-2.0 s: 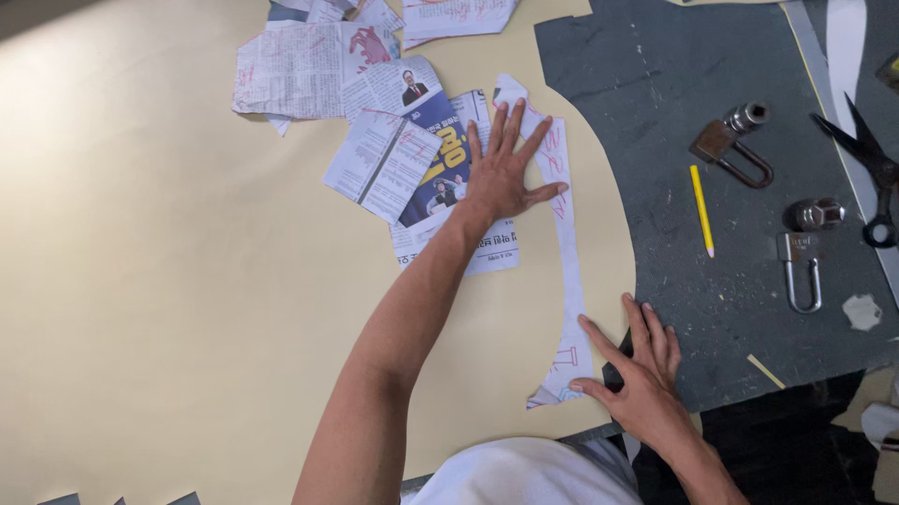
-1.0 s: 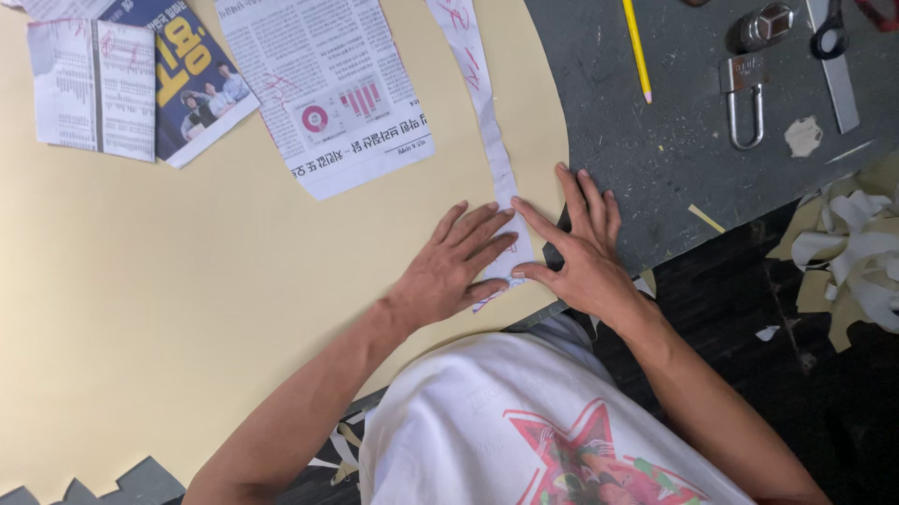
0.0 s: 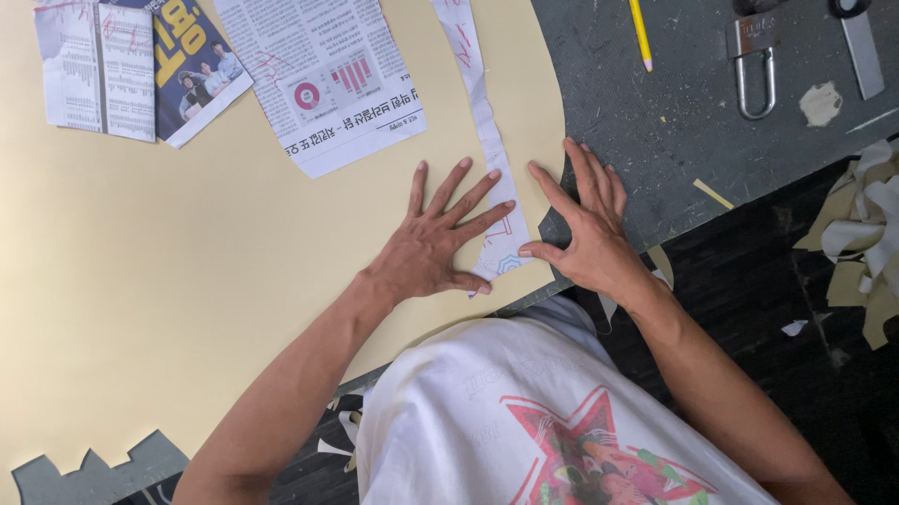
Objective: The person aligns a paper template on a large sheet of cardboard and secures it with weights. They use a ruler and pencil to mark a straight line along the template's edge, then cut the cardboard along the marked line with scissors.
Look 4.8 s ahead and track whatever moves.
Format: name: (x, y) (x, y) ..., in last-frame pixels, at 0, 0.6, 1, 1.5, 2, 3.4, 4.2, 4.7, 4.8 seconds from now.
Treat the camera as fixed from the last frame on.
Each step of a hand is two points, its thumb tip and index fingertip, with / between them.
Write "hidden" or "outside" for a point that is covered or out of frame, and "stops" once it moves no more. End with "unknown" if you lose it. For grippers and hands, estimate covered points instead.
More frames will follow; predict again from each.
large chrome socket: hidden hidden hidden hidden hidden (476, 256) (499, 272) stops
left hand: (484, 304)/(514, 208) (476, 298)/(510, 209) (474, 303)/(513, 207) (473, 304)/(513, 206) (472, 305)/(514, 207) (470, 300)/(510, 203) (455, 250)/(507, 192) (492, 137)/(491, 77) (491, 127)/(485, 57)
right hand: (520, 258)/(531, 169) (523, 260)/(532, 171) (522, 263)/(532, 168) (521, 259)/(532, 164) (522, 260)/(534, 165) (495, 282)/(487, 231) (524, 261)/(513, 198) stops

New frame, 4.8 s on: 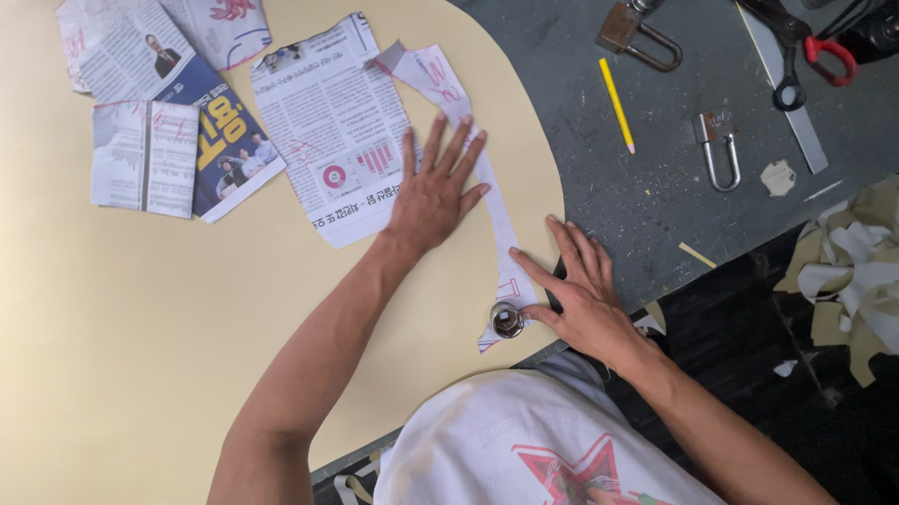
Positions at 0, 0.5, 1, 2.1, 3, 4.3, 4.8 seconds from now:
long narrow paper template: (494, 199) (497, 195) (499, 194) (504, 194) (475, 197) stops
left hand: (489, 190)/(480, 133) (501, 192)/(461, 113) (503, 187)/(461, 107) (486, 161)/(450, 72) (471, 171)/(442, 71) (479, 197)/(440, 64) (480, 198)/(440, 64)
right hand: (525, 313)/(513, 253) (527, 313)/(515, 250) (528, 313)/(512, 254) (546, 299)/(540, 245) (607, 71)/(631, 13) (510, 353)/(469, 321) (531, 333)/(495, 287)

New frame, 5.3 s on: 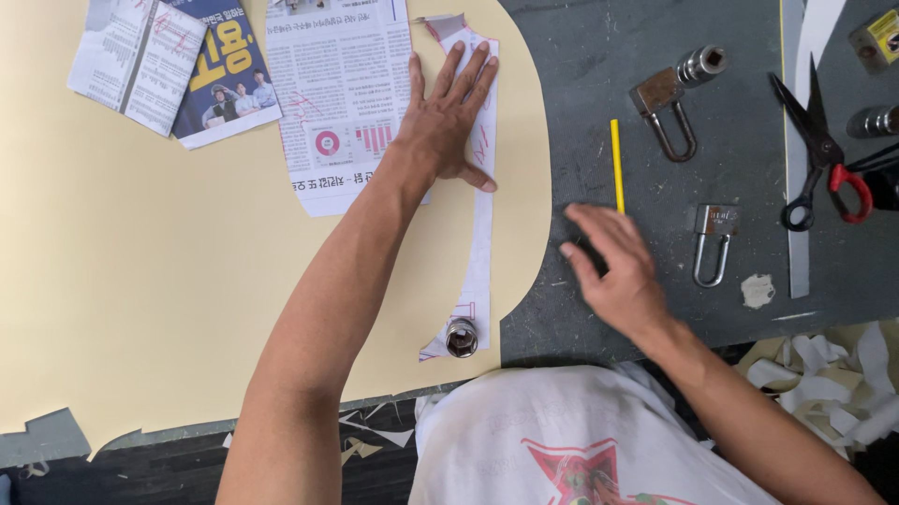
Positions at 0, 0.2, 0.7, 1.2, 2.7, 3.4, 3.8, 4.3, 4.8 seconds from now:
rusty padlock: (663, 108) (663, 108) (663, 108) (663, 102) (500, 234) (500, 224) stops
chrome socket with square hole: (701, 65) (701, 65) (701, 65) (701, 65) (701, 65) (701, 65) (716, 68) (499, 62) (495, 88)
left hand: (479, 204)/(489, 60) (482, 202)/(491, 57) (486, 206)/(491, 57) (486, 205)/(489, 56) (488, 187)/(494, 61) (493, 125)/(502, 63) (497, 123)/(500, 49) (498, 125)/(466, 15) (494, 127)/(459, 26)
right hand: (563, 250)/(569, 211) (518, 291)/(512, 253) (568, 230)/(572, 198) (641, 125)/(687, 94) (498, 253)/(489, 211) (557, 204)/(563, 147) (696, 83)/(720, 43) (492, 84)/(486, 23) (455, 5)/outside

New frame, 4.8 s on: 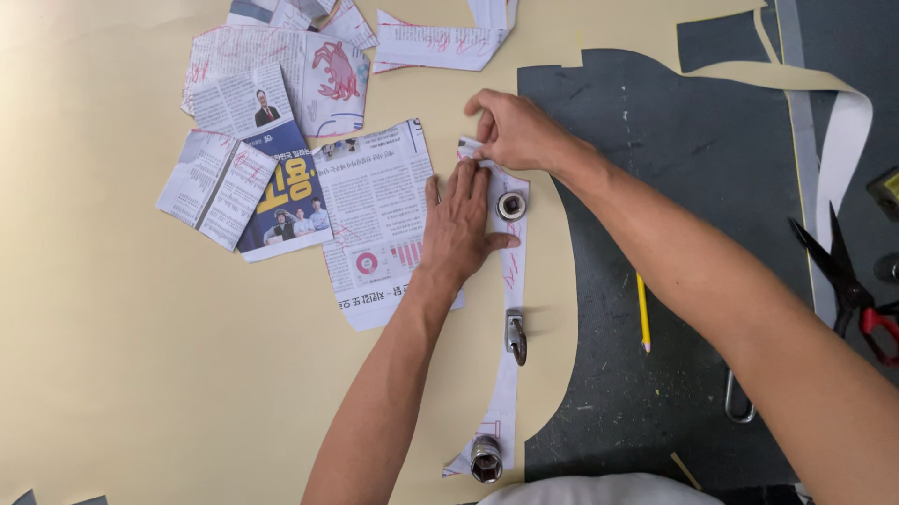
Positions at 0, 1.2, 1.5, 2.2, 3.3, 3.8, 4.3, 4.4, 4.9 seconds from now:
large chrome socket: (486, 459) (486, 459) (486, 459) (486, 459) (497, 469) (551, 478) (511, 444) stops
chrome hex socket: (891, 267) (891, 267) outside (489, 176) hidden hidden hidden hidden hidden
left hand: (515, 250)/(483, 170) (499, 260)/(487, 161) (471, 191)/(490, 154) (463, 202)/(454, 113) (496, 423)/(509, 405) (488, 446)/(496, 432) (462, 480)/(508, 420) (462, 478)/(514, 417) (489, 393)/(501, 350)
right hand: (479, 152)/(472, 119) outside outside (486, 195)/(484, 157) outside/(493, 460) outside/(549, 470) (501, 478)/(510, 437) (496, 475)/(507, 434) (575, 418)/(583, 380)

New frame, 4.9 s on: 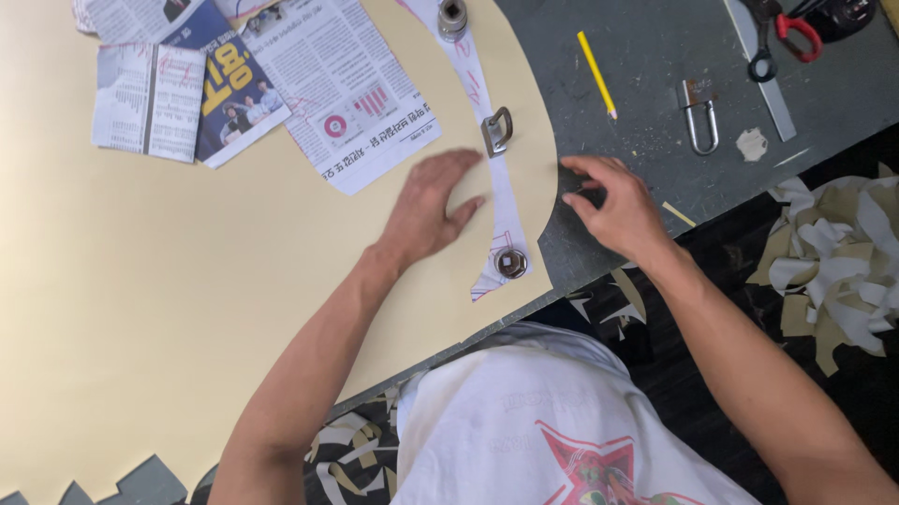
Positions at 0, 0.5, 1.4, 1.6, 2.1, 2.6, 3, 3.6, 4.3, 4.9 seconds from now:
yellow pencil: (597, 74) (597, 74) (597, 74) (597, 74) (597, 74) (602, 23) outside outside outside outside
long metal ruler: (743, 28) (743, 28) (743, 28) (743, 28) (743, 28) (743, 28) (743, 28) (743, 28) outside outside
red and black scissors: (773, 20) (773, 20) (773, 20) (773, 20) (773, 20) (773, 20) outside outside outside outside
left hand: (481, 209)/(480, 158) (507, 173)/(486, 96) (486, 271)/(473, 206) (487, 284)/(476, 219) (479, 290)/(475, 223) (474, 185)/(465, 155) (437, 191)/(422, 173) (432, 174)/(417, 155) (432, 173)/(420, 150) (414, 138)/(404, 115)
right hand: (569, 201)/(566, 160) (516, 168)/(510, 104) (517, 272)/(507, 226) (515, 276)/(506, 235) (571, 235)/(568, 191) (595, 50)/(601, 12) outside outside outside outside

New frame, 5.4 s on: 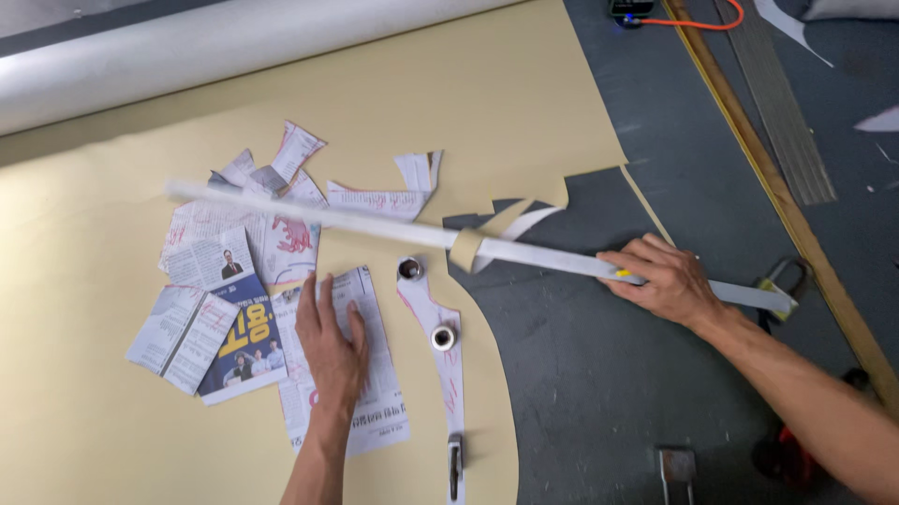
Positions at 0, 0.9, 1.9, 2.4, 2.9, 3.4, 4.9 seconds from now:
yellow pencil: (622, 272) (642, 19) (639, 33) (598, 231) (611, 254) (621, 254) (599, 184)
long metal ruler: (478, 244) (481, 244) (481, 244) (451, 239) (453, 247) (449, 253) (448, 254)
left hand: (350, 308)/(324, 277) (358, 271)/(343, 241) (359, 266)/(345, 239) (367, 271)/(351, 247) (399, 261)/(375, 227) (401, 259)/(380, 234) (401, 262)/(382, 239)
right hand: (605, 282)/(599, 255) (636, 24)/outside (636, 40)/(653, 32) (578, 245)/(574, 212) (600, 273)/(597, 248) (610, 275)/(610, 249) (587, 193)/(586, 196)

